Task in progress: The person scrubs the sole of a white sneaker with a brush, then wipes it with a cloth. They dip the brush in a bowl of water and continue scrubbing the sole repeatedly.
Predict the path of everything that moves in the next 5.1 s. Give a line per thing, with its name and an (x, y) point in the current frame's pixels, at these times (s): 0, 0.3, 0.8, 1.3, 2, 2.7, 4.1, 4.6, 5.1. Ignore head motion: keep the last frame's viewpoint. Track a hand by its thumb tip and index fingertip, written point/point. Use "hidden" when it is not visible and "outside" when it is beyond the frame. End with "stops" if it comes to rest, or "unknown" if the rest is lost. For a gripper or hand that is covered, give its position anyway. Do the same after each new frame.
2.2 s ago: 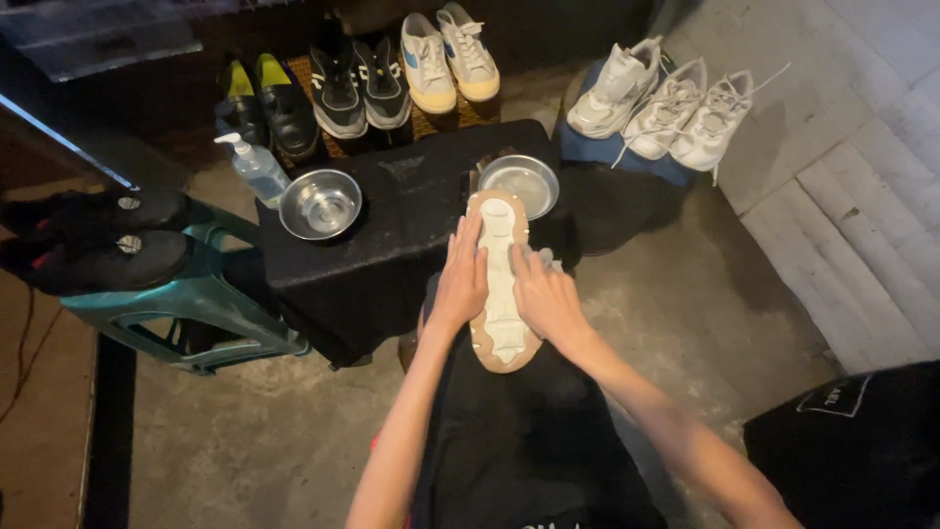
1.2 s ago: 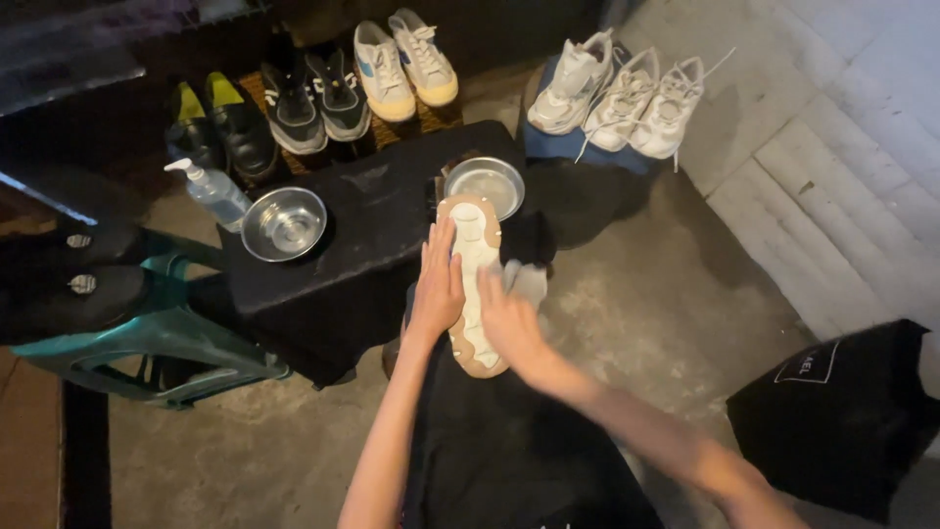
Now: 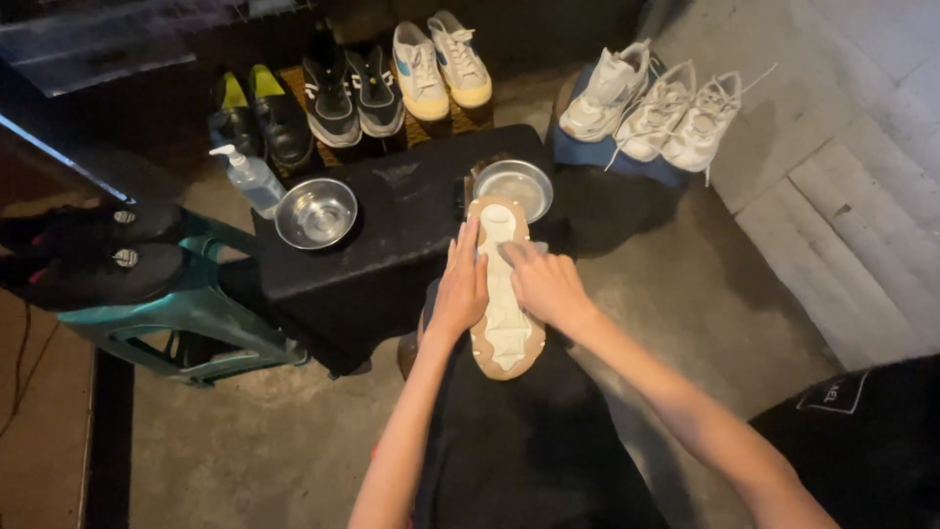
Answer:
gray cloth: (532, 251) (533, 242) (537, 239) (541, 240) (565, 316) (545, 233) (540, 280) (547, 296) (549, 299)
right hand: (514, 273)/(507, 250) (525, 258)/(520, 238) (522, 263)/(514, 216) (522, 266)/(519, 246) (510, 223)/(500, 202) (520, 243)/(516, 217) (504, 296)/(495, 263) (501, 307)/(492, 276) (500, 298)/(492, 273)

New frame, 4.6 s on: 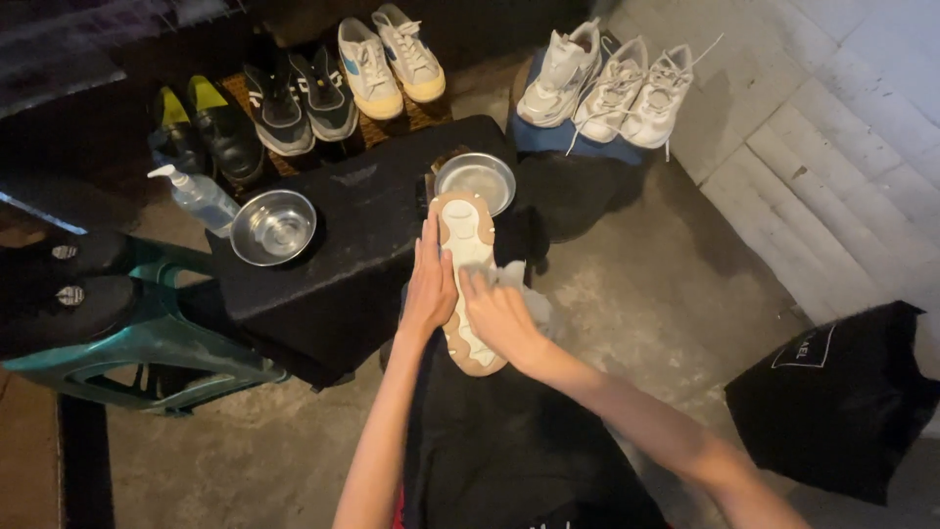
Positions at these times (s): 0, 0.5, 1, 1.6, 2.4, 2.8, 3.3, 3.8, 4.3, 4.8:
gray cloth: (517, 288) (519, 290) (520, 290) (522, 347) (514, 393) stops
dark scrubbing brush: (423, 190) (423, 190) (423, 190) (423, 190) (429, 185) (431, 197) (458, 175) (473, 186) (479, 177) (475, 177)
left hand: (446, 250)/(433, 211) (446, 255)/(434, 216) (444, 253)/(434, 214) (438, 253)/(426, 215) (448, 252)/(441, 218) (447, 254)/(441, 222) (447, 261)/(440, 228) stops
right hand: (471, 304)/(460, 274) (471, 295)/(459, 270) (479, 308)/(469, 278) (484, 432)/(445, 402) (425, 208)/(418, 166) (427, 233)/(416, 180) (444, 202)/(454, 141) (465, 212)/(474, 165) (466, 200)/(485, 154) (460, 198)/(483, 150)

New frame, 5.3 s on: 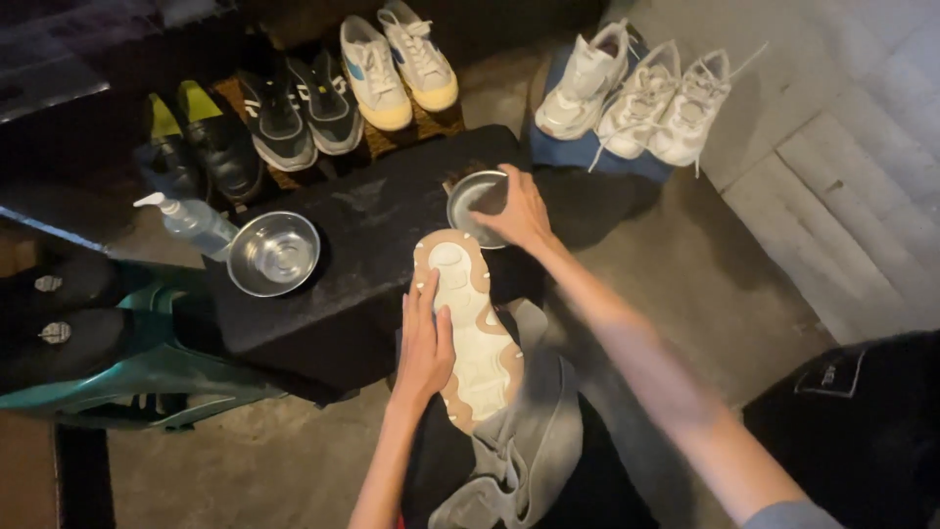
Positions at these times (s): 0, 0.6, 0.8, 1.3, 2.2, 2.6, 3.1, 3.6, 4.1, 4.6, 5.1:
dark scrubbing brush: (489, 198) (495, 203) (496, 204) (489, 276) (458, 309) (454, 253) (444, 305) (440, 225) (446, 295) (430, 244) (430, 273)
left hand: (446, 310)/(438, 270) (437, 310)/(430, 274) (440, 313)/(430, 275) (440, 294)/(425, 256) (419, 305)/(412, 264) (431, 308)/(413, 262) (474, 351)/(412, 269) (470, 346)/(405, 269) stops
right hand: (472, 218)/(500, 166) (480, 226)/(501, 179) (480, 225)/(503, 179) (481, 325)/(474, 246) (466, 364)/(426, 297) (447, 300)/(428, 222) (448, 356)/(405, 286) (431, 277)/(421, 197) (452, 345)/(402, 277) (417, 294)/(406, 212) (430, 322)/(394, 249)

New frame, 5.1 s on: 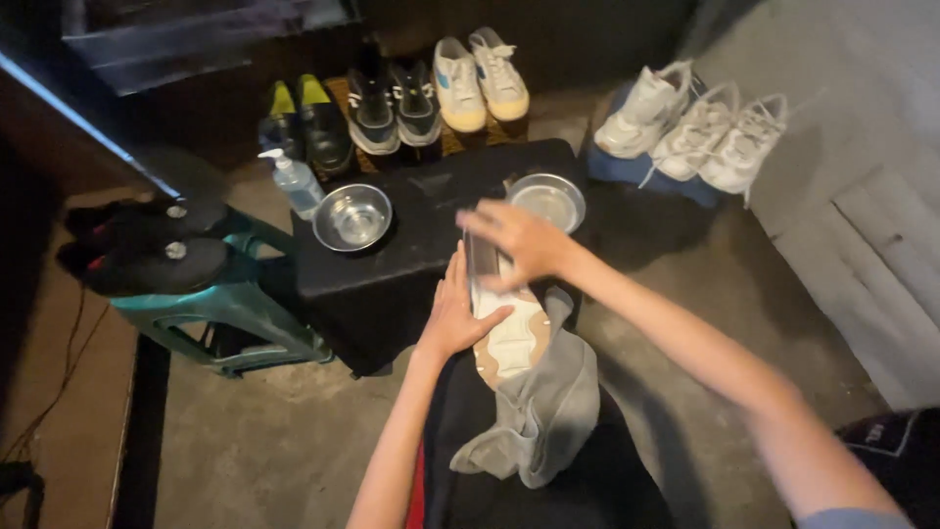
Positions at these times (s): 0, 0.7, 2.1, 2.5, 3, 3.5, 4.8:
dark scrubbing brush: (483, 253) (491, 199) (478, 204) (512, 189) (520, 215) (519, 216) (517, 270)
left hand: (515, 311)/(461, 240) (518, 310)/(465, 242) (520, 308)/(467, 240) (520, 306)/(466, 237) (519, 307)/(468, 237) stops
right hand: (479, 289)/(460, 218) (472, 232)/(490, 173) (450, 229)/(485, 184) (483, 201)/(532, 175) (516, 252)/(513, 192) (524, 261)/(502, 196) (518, 314)/(496, 240)

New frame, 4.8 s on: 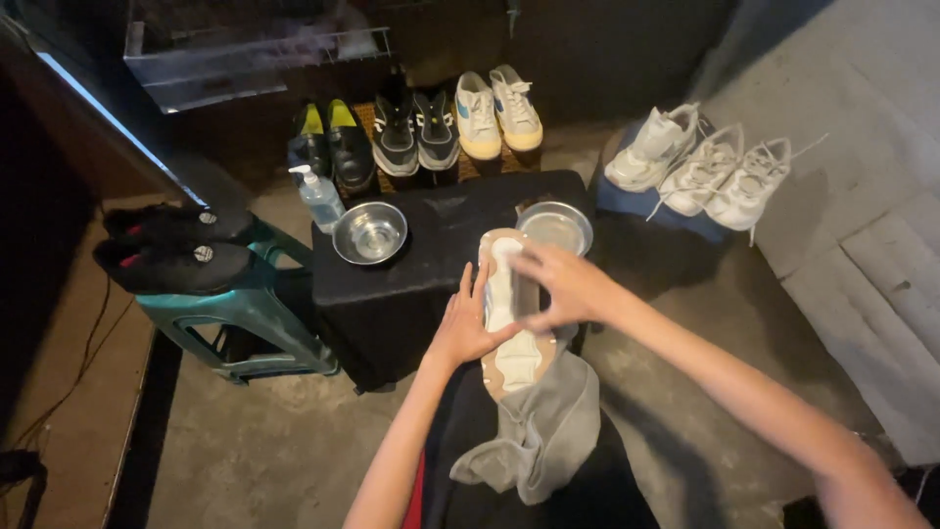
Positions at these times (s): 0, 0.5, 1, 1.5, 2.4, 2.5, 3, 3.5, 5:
dark scrubbing brush: (526, 291) (542, 237) (519, 283) (524, 262) (534, 294) (535, 300) (535, 303) (542, 261) (516, 282)
left hand: (528, 330)/(486, 258) (533, 335)/(490, 257) (525, 336)/(488, 260) (531, 339)/(490, 259) (534, 350)/(488, 257) stops
right hand: (524, 333)/(507, 261) (529, 274)/(536, 201) (521, 318)/(487, 252) (512, 300)/(513, 230) (530, 328)/(510, 262) (537, 336)/(513, 271) (531, 337)/(514, 273) (528, 300)/(530, 228) (501, 322)/(505, 254)

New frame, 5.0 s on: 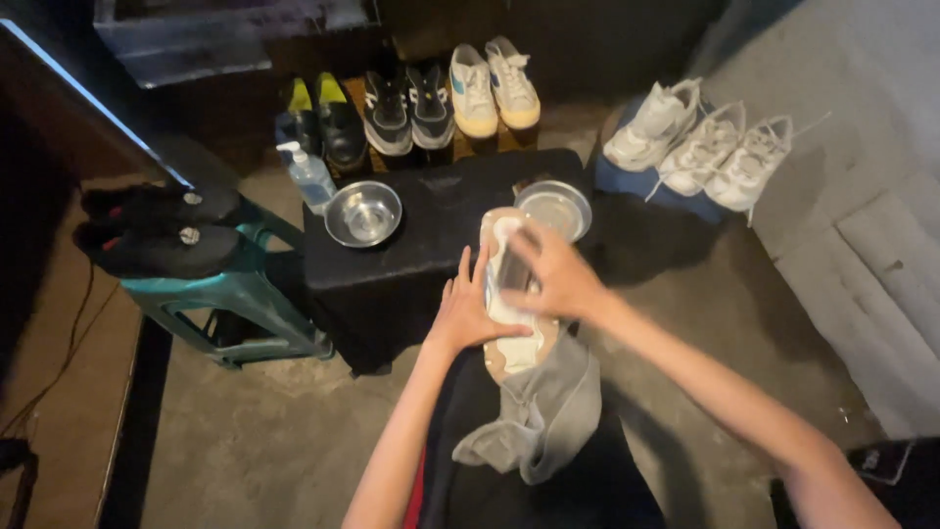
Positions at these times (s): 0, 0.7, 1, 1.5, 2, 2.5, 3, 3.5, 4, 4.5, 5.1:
dark scrubbing brush: (515, 264) (513, 303) (515, 298) (511, 262) (533, 253) (535, 291) (526, 297) (543, 252) (539, 273) (535, 290) (530, 305)
right hand: (500, 305)/(504, 235) (505, 341)/(489, 278) (505, 336)/(493, 272) (493, 295)/(495, 234) (517, 284)/(515, 221) (529, 330)/(508, 267) (509, 336)/(505, 270) (526, 282)/(527, 219) (531, 304)/(514, 246) (524, 327)/(515, 263) (522, 331)/(511, 272)

